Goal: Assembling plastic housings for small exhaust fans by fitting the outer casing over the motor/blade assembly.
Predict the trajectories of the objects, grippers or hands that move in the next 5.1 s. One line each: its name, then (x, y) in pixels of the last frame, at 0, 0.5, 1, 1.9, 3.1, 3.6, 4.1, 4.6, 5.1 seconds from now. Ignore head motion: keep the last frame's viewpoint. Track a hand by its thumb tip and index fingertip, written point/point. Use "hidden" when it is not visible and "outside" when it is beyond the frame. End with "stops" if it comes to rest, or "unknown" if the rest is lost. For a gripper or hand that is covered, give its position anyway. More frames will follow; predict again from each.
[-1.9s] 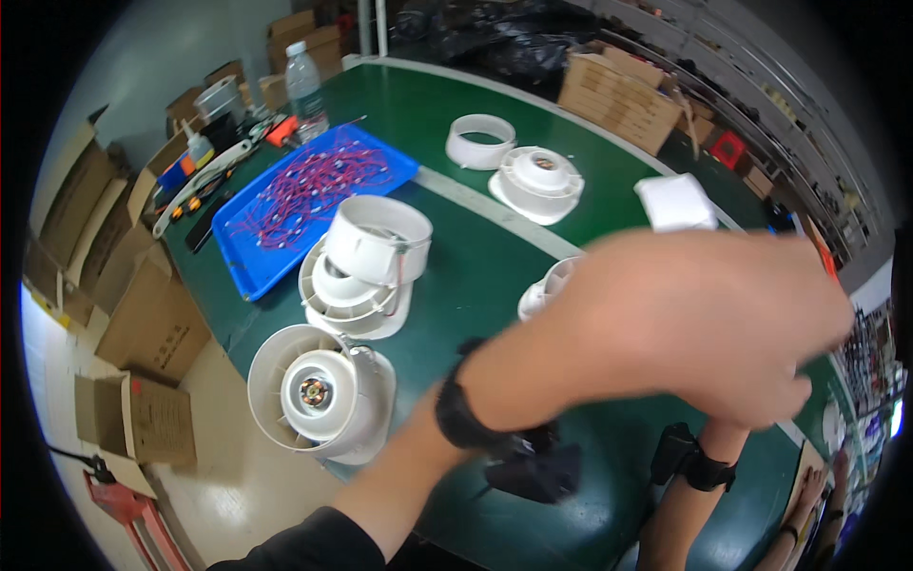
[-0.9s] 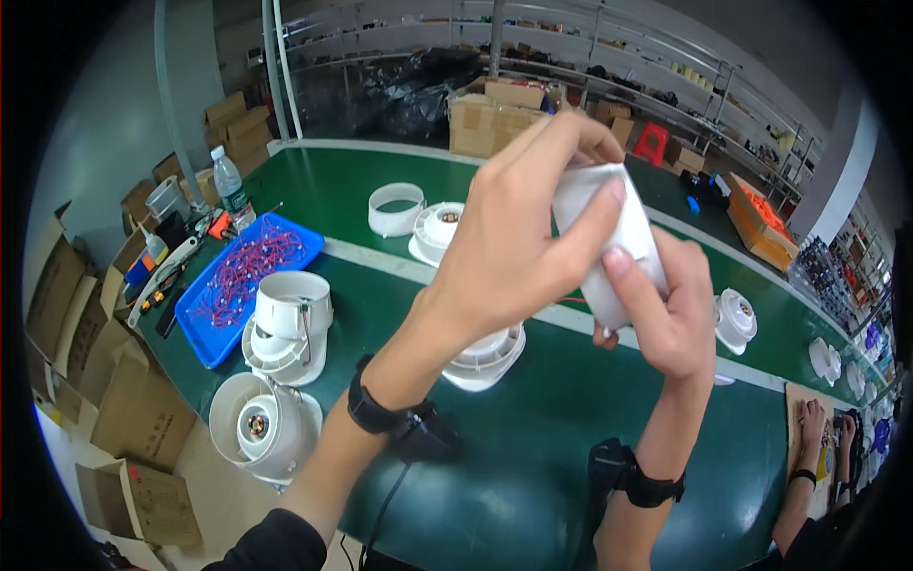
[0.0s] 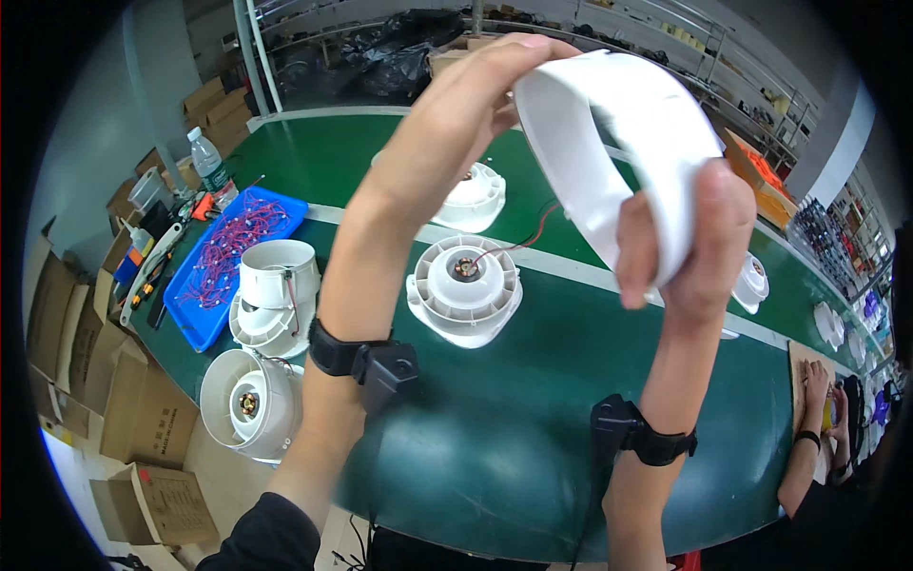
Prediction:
white plastic ring casing with wire: (621, 164) (620, 129) (636, 140) (653, 162) (681, 193) (634, 188) (590, 145) (602, 167) (598, 172)
left hand: (534, 48)/(585, 57) (559, 84)/(567, 42) (636, 132)/(609, 32) (605, 77)/(631, 39) (645, 119)/(656, 63) (554, 136)/(579, 90) (549, 105)/(551, 43) (566, 130)/(573, 72) (565, 135)/(572, 78)
right hand: (720, 163)/(659, 229) (736, 126)/(678, 87) (705, 131)/(658, 107) (689, 149)/(650, 129) (719, 147)/(673, 127) (736, 203)/(716, 78) (661, 202)/(651, 171) (691, 182)/(664, 182) (678, 187)/(654, 186)

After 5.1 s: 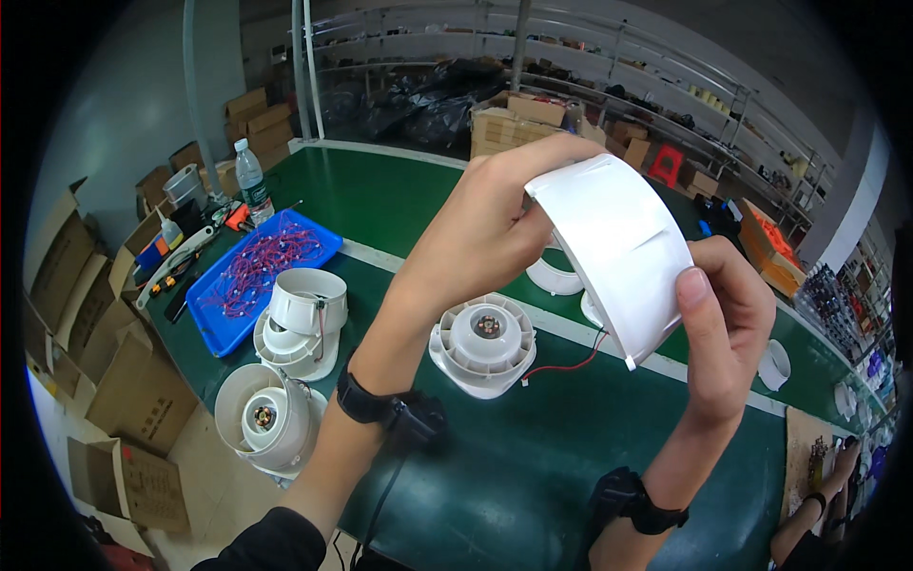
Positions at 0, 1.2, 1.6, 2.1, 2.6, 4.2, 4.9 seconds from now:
white plastic ring casing with wire: (613, 254) (529, 253) (517, 241) (401, 197) stops
white fan motor base: (482, 344) (482, 344) (482, 344) (492, 345) (499, 304) (444, 231) (444, 231)
white plastic ring casing with wire: (261, 414) (261, 414) (261, 414) (261, 414) (261, 414) (265, 414) (400, 413)
white fan motor base: (270, 421) (270, 421) (270, 421) (270, 421) (270, 421) (257, 417) (375, 437)
left hand: (589, 219)/(601, 167) (590, 295)/(590, 289) (711, 374)/(710, 359) (646, 429)/(637, 419) (616, 411)/(615, 411) (559, 492)/(554, 476) outside
right hand: (677, 279)/(659, 274) (535, 257)/(530, 235) (525, 250)/(534, 237) (503, 299)/(491, 295) (536, 284)/(531, 291) (288, 466)/(273, 443) (417, 476)/(415, 455)

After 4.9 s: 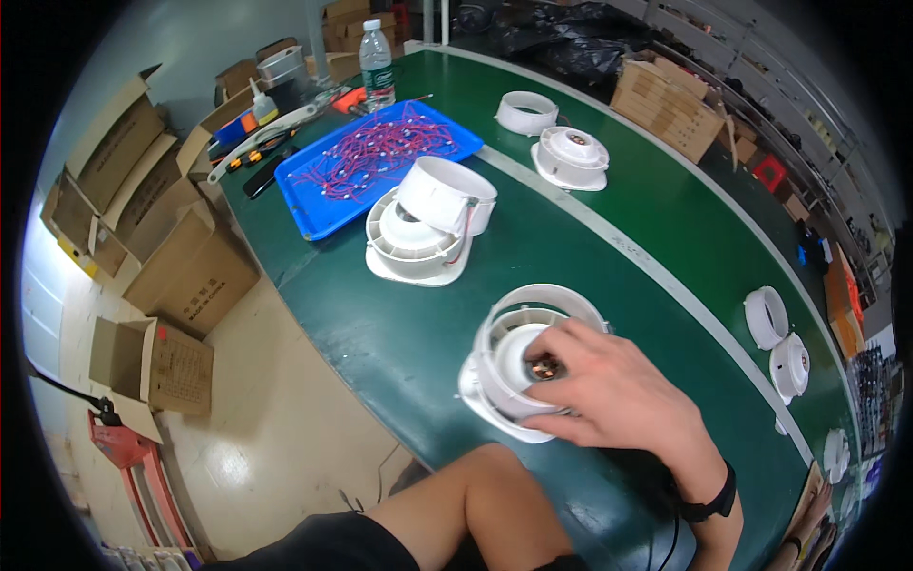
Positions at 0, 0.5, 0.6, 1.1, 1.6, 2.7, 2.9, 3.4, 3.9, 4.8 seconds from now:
white plastic ring casing with wire: (542, 350) (821, 292) (847, 267) (853, 292) (845, 309) (831, 319) (822, 323) (817, 330) (818, 341) (793, 295)
white fan motor base: (525, 374) (679, 371) stops
left hand: outside outside (724, 491)/(786, 454) (842, 335)/(859, 189) (846, 336)/(866, 226) (844, 331)/(857, 248) (841, 349)/(841, 253) (839, 269)/(832, 262) (795, 365)/(862, 267) (776, 261)/(810, 225)
right hand: (545, 424)/(547, 401) (844, 305)/(815, 274) (889, 312)/(870, 260) (848, 339)/(842, 284) (835, 385)/(838, 304) (800, 391)/(811, 349) (782, 376)/(795, 360) (809, 351)/(792, 371) (859, 357)/(810, 366) (788, 340)/(818, 258)

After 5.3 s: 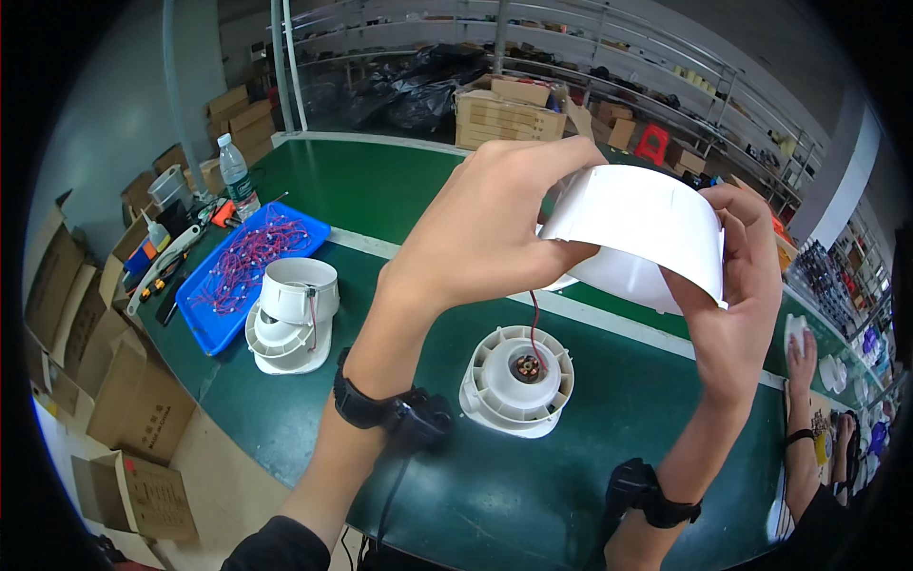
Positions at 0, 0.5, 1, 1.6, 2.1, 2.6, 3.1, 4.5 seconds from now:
white plastic ring casing with wire: (635, 236) (616, 254) (627, 221) (613, 226) (619, 224) (608, 224) (611, 225) (451, 206)
left hand: (592, 241)/(599, 180) (582, 246)/(612, 196) (607, 286)/(626, 102) (642, 202)/(609, 121) (638, 228)/(619, 127) (619, 254)/(618, 139) (599, 222)/(613, 142) (463, 223)/(455, 213)
right hand: (660, 269)/(700, 195) (615, 308)/(640, 224) (633, 305)/(664, 226) (614, 317)/(646, 231) (614, 320)/(648, 233) (607, 312)/(623, 242) (609, 312)/(620, 244) (578, 354)/(569, 306)

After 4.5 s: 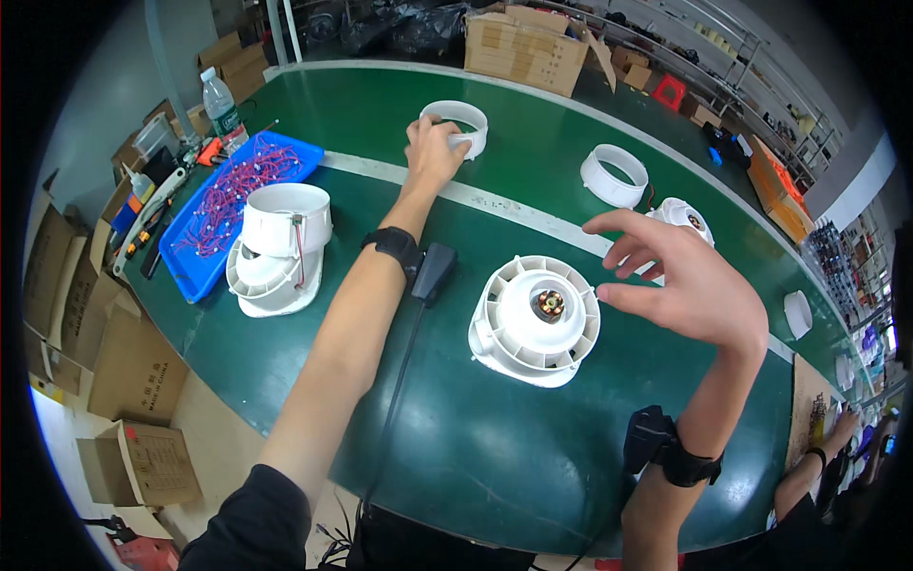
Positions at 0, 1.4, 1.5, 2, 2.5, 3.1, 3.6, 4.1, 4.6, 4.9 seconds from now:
white plastic ring casing with wire: (454, 128) (375, 117) stops
white fan motor base: (535, 320) (532, 154) (515, 142) (427, 135) stops
white plastic ring casing with wire: (287, 220) (287, 220) (287, 220) (287, 220) (269, 238) (414, 170) (690, 117) (716, 125) (687, 124) (711, 142)
white fan motor base: (272, 278) (272, 278) (272, 278) (272, 278) (265, 285) (466, 296) stops
left hand: (468, 144)/(459, 133) (455, 121)/(466, 122) (453, 120)/(461, 122) (544, 63)/(540, 69) (737, 285)/(776, 232) (636, 10)/(714, 63) (681, 144)/(663, 11) (715, 221)/outside (710, 131)/outside (732, 201)/(674, 2)
right hand: (610, 294)/(598, 235) (536, 172)/(538, 127) (512, 158)/(513, 115) (425, 121)/(416, 83) (286, 271)/(288, 241) (573, 229)/(559, 195) (686, 218)/(666, 178) (745, 241)/(708, 168) (698, 266)/(689, 227) (728, 282)/(708, 252)

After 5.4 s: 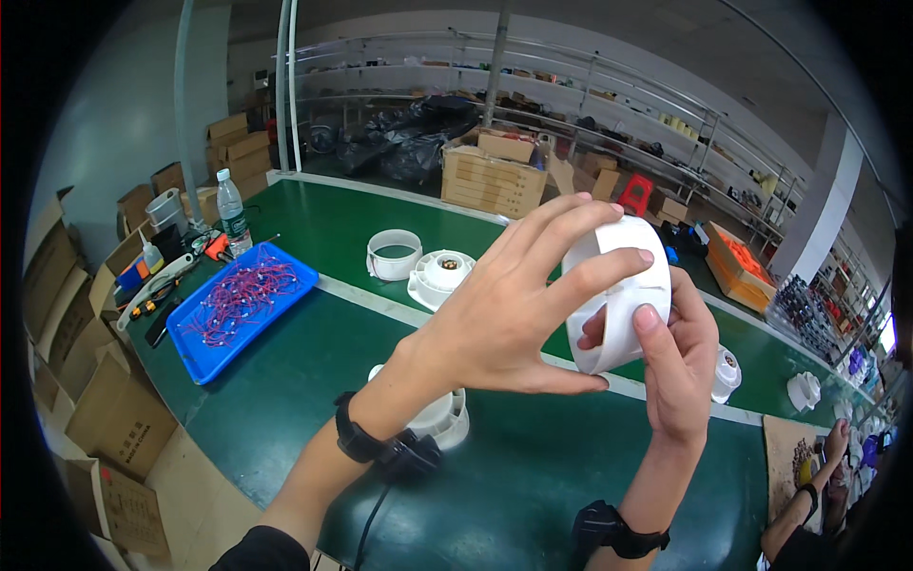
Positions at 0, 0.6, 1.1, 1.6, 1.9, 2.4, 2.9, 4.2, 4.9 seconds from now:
white plastic ring casing with wire: (618, 294) (632, 301) (662, 268) (632, 317) (616, 320) (621, 322) (627, 321) stops
left hand: (597, 363)/(637, 240) (567, 281)/(568, 197) (572, 299)/(576, 258) (582, 315)/(577, 277) (591, 325)/(575, 284) (585, 321)/(583, 291) (563, 282)/(552, 282) (578, 270)/(570, 273) (587, 291)/(582, 288)
right hand: (641, 312)/(622, 275) (705, 323)/(660, 277) (723, 292)/(714, 256) (686, 274)/(657, 236) (667, 274)/(634, 239) (671, 275)/(633, 236) (676, 276)/(640, 238) (671, 278)/(638, 235) (693, 283)/(667, 242)

